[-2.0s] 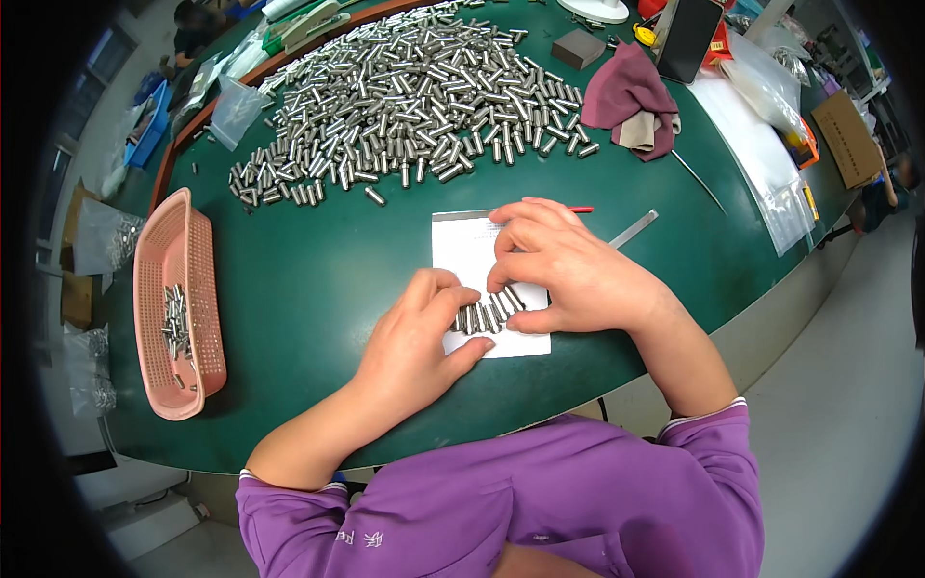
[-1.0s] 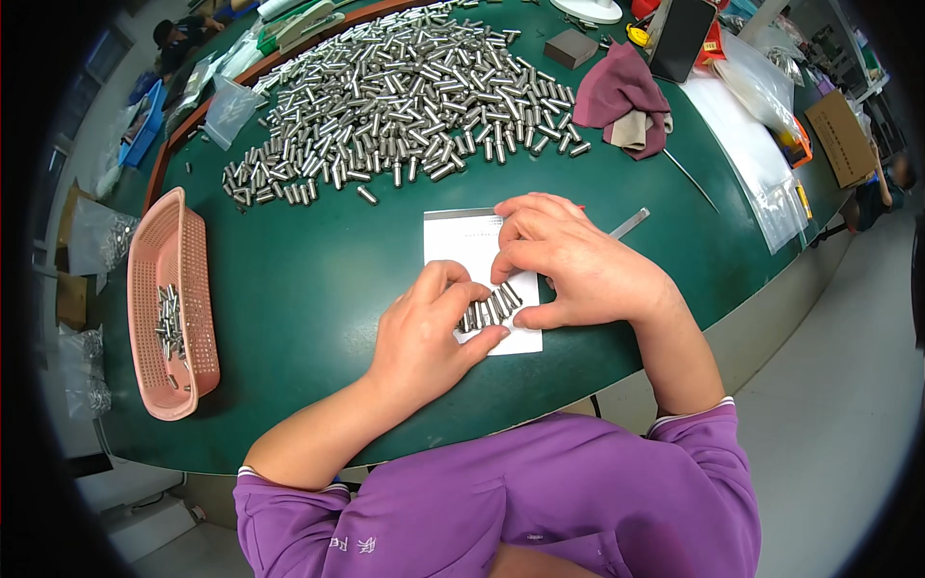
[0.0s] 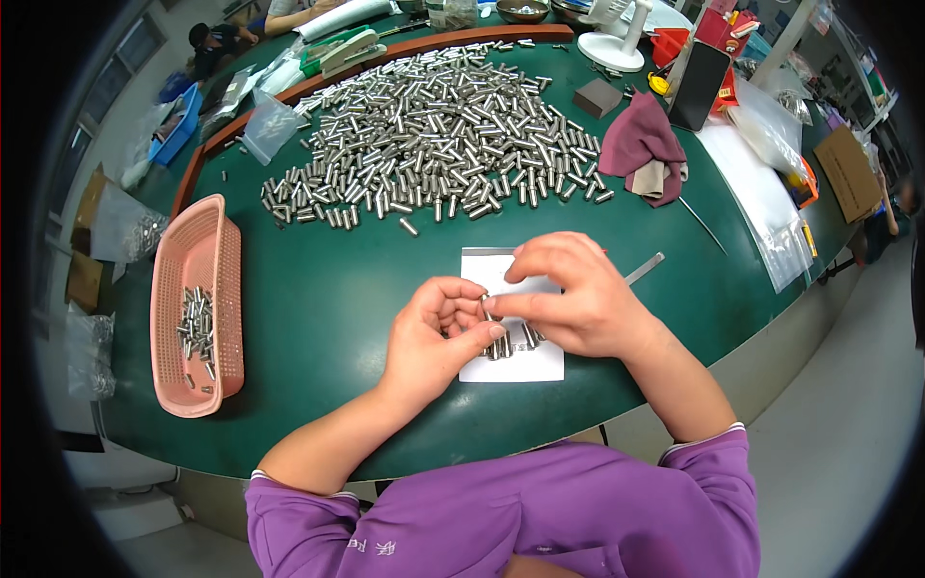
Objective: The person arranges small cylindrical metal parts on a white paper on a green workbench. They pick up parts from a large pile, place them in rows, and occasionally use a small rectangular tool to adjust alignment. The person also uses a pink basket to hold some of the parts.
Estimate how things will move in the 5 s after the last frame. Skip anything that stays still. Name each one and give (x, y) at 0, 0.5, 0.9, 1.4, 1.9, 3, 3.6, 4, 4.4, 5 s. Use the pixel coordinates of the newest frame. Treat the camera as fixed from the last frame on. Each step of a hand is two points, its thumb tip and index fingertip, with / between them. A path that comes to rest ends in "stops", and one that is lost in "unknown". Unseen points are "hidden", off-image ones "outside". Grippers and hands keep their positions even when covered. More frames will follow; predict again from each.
small metal cylinder: (488, 308) (479, 296) (473, 288) (476, 289) (484, 340) (466, 349) (466, 349) hidden hidden hidden
small metal cylinder: hidden hidden hidden hidden hidden (478, 304) (479, 302) (473, 324) (468, 344) hidden
left hand: (494, 329)/(476, 293) (483, 314)/(471, 279) (467, 304)/(471, 270) (468, 306)/(473, 268) (484, 354)/(475, 298) (476, 321)/(475, 284) (474, 320)/(480, 288) (483, 364)/(490, 329) (466, 368)/(475, 328) (467, 327)/(473, 291)
right hand: (527, 309)/(504, 300) (550, 253)/(555, 241) (554, 246)/(562, 234) (534, 285)/(538, 252) (524, 341)/(521, 315) (529, 312)/(529, 277) stops

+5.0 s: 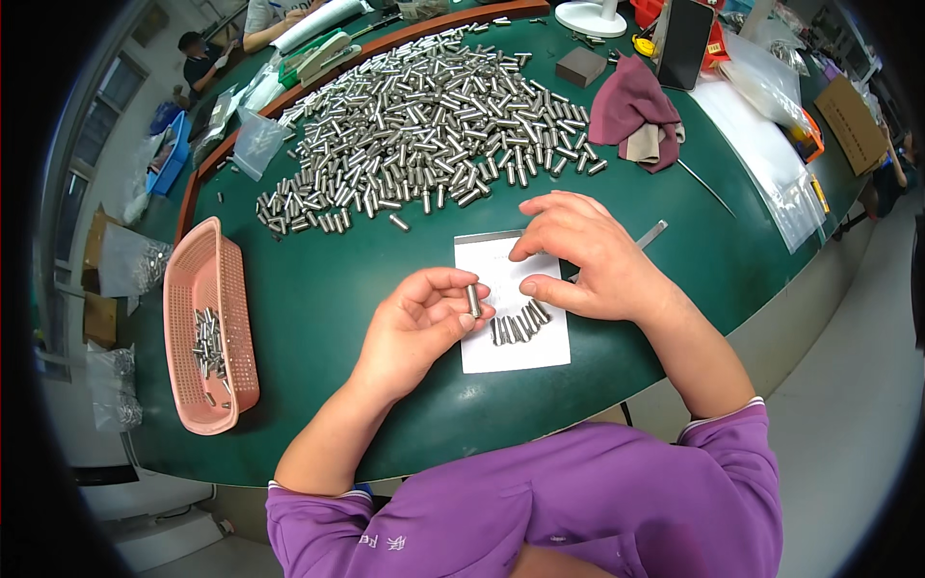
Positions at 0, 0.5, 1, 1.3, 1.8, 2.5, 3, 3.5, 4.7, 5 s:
small bunch of metal cylinders: (520, 324) (520, 324) (520, 324) (520, 324) (520, 324) (520, 324) (520, 324) (520, 324) (506, 332) (496, 329)
small metal cylinder: (473, 301) (475, 300) (470, 291) (477, 294) (464, 279) (458, 252) hidden hidden hidden hidden
maroon cloth: (636, 111) (636, 111) (636, 111) (636, 111) (636, 111) (659, 78) (376, 271) (401, 267) (646, 143) (646, 143)
left hand: (467, 318)/(470, 280) (472, 318)/(475, 280) (471, 313)/(471, 266) (473, 312)/(480, 269) (459, 294)/(463, 251) (445, 265)/(456, 244) (394, 258)/(405, 222) (415, 260)/(396, 223) (490, 360)/(493, 317) (493, 367)/(486, 320)

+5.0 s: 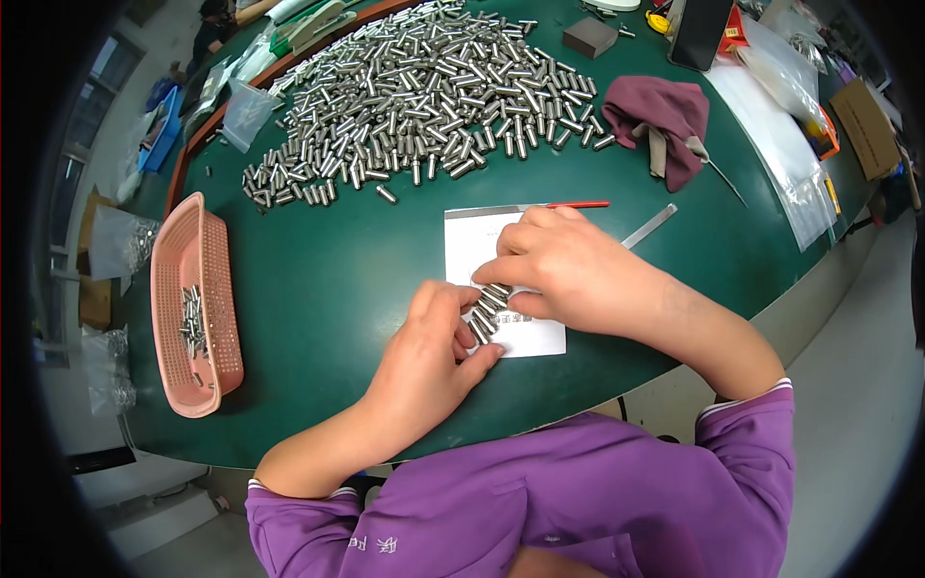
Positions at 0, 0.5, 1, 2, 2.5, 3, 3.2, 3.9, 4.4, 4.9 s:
small bunch of metal cylinders: (487, 312) (497, 287) (503, 265) (505, 278) (503, 293) stops
left hand: (483, 351)/(477, 302) (484, 328)/(476, 233) (481, 310)/(460, 209) (467, 309)/(466, 213) (468, 314)/(471, 216) (471, 318)/(472, 223) (472, 320)/(473, 225) unknown
right hand: (522, 301)/(490, 279) (536, 260)/(490, 236) (547, 231)/(501, 202) (545, 252)/(493, 214) (540, 266)/(487, 224) (542, 271)/(488, 229) (544, 276)/(487, 231) (538, 290)/(488, 235) (551, 261)/(492, 219) (543, 268)/(491, 223)

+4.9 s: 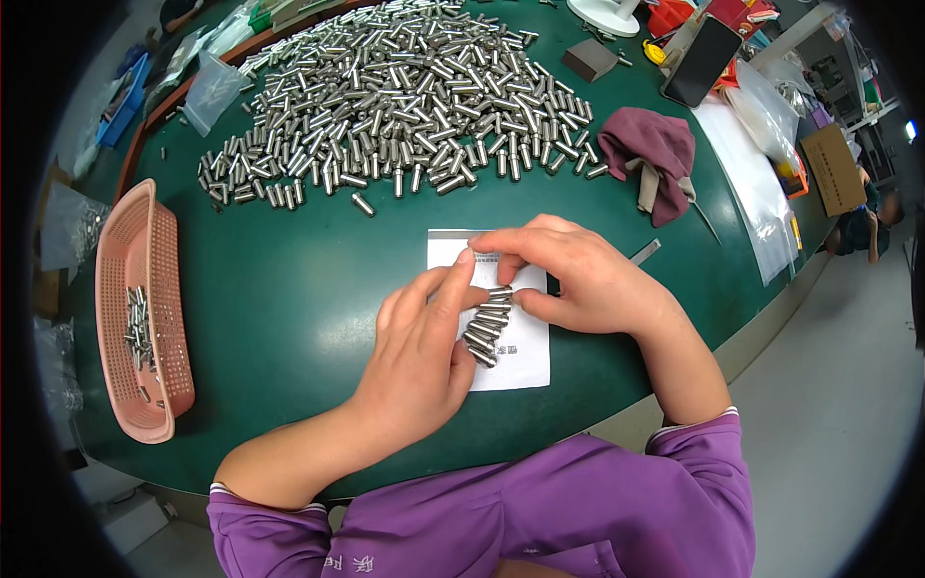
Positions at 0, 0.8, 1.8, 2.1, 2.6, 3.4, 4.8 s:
small metal cylinder: hidden (478, 276) (457, 272) (449, 262) (446, 255) (452, 264) (454, 266)
flat metal file with red handle: (477, 234) (477, 234) (477, 234) (525, 234) (538, 184) (475, 265) (521, 245)
left hand: (450, 345)/(467, 251) (467, 302)/(462, 267) (460, 295)/(458, 244) (451, 286)/(448, 240) (443, 270)/(446, 232) (453, 282)/(450, 239) (455, 284)/(449, 242)
right hand: (527, 296)/(479, 247) (503, 290)/(484, 223) (511, 277)/(490, 230) (569, 260)/(555, 231) (560, 198)/(564, 189) (496, 260)/(497, 261) (521, 248)/(519, 247)

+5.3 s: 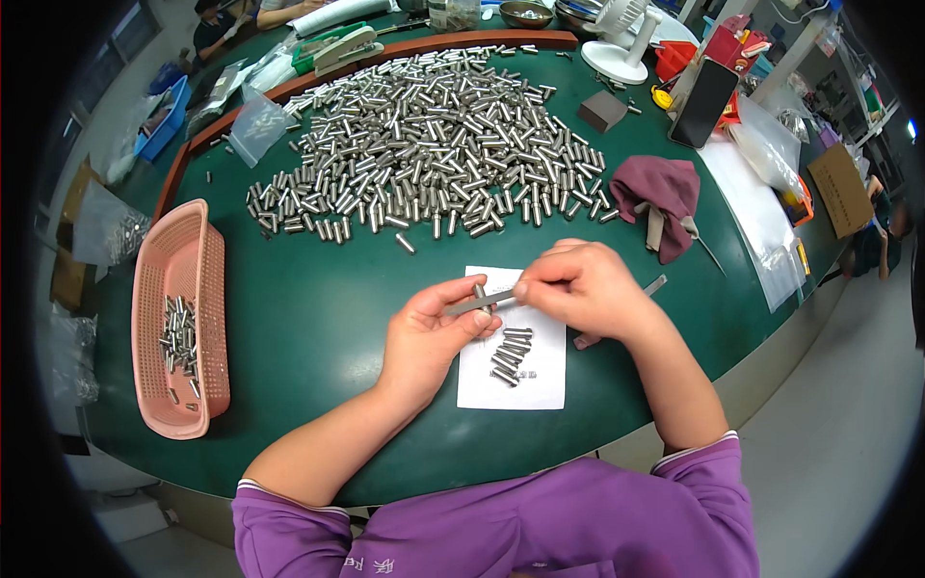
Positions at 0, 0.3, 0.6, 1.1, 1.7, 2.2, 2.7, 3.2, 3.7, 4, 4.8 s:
small metal cylinder: (481, 299) (475, 296) (478, 298) (472, 292) (479, 295) (477, 298) (473, 295) (475, 299) (473, 296) (478, 298) (466, 285)
flat metal file with red handle: (515, 293) (558, 265) (506, 290) (554, 266) (530, 276) (515, 279) (527, 279) (549, 264) (551, 265) (489, 301) (550, 253)
left hand: (482, 314)/(478, 277) (475, 308)/(474, 274) (479, 311)/(477, 275) (471, 306)/(473, 271) (474, 309)/(477, 273) (474, 312)/(475, 277) (472, 313)/(467, 278) (477, 315)/(469, 281) (472, 311)/(467, 278) (475, 312)/(470, 277) (459, 299)/(459, 259)
right hand: (526, 293)/(528, 290) (558, 269)/(558, 267) (517, 291)/(520, 289) (557, 269)/(558, 268) (535, 280)/(537, 277) (530, 280)/(531, 279) (534, 284)/(533, 281) (548, 269)/(548, 267) (548, 267)/(549, 270) (508, 297)/(510, 294) (558, 253)/(561, 251)

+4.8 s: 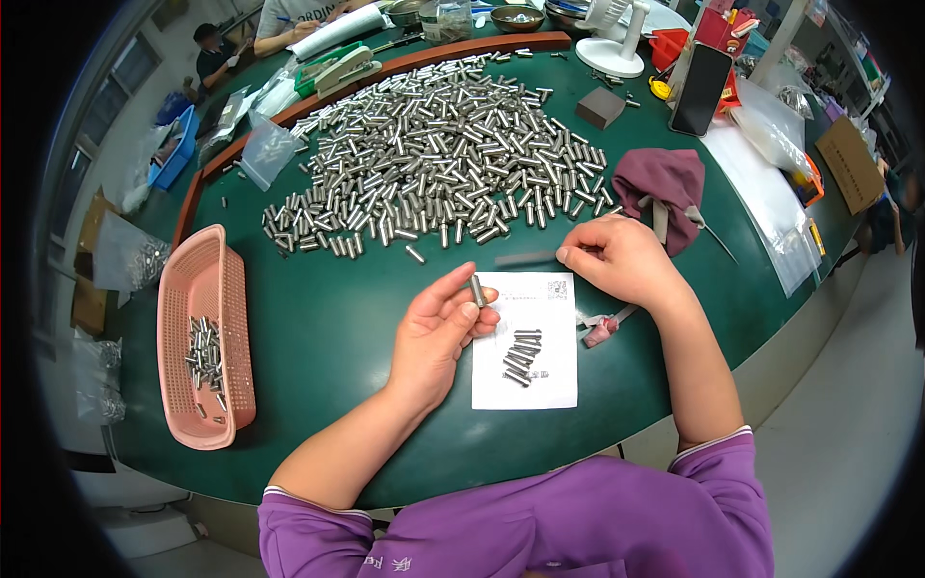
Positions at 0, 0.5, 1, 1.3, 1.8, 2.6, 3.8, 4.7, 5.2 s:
small bunch of metal cylinders: (522, 357) (522, 357) (522, 357) (522, 357) (522, 357) (522, 357) (521, 348) (522, 334) (523, 338)
small metal cylinder: (477, 290) (481, 297) (486, 303) (474, 294) (472, 304) (522, 320) (521, 318) (518, 306) (523, 312)
flat metal file with red handle: (559, 254) (533, 282) (491, 303) (559, 255) (540, 270) (531, 273) stops
left hand: (471, 305)/(469, 266) (477, 308)/(477, 273) (480, 314)/(480, 280) (471, 306)/(470, 272) (471, 311)/(460, 291) (500, 328)/(507, 318) (497, 339)/(506, 315) (495, 333)/(505, 306) (497, 337)/(508, 317)
right hand: (565, 254)/(569, 251) (536, 279)/(539, 278) (510, 294)/(515, 291) (564, 254)/(574, 255) (564, 291)/(556, 282) (554, 325)/(550, 314) (550, 326)/(536, 306) stops

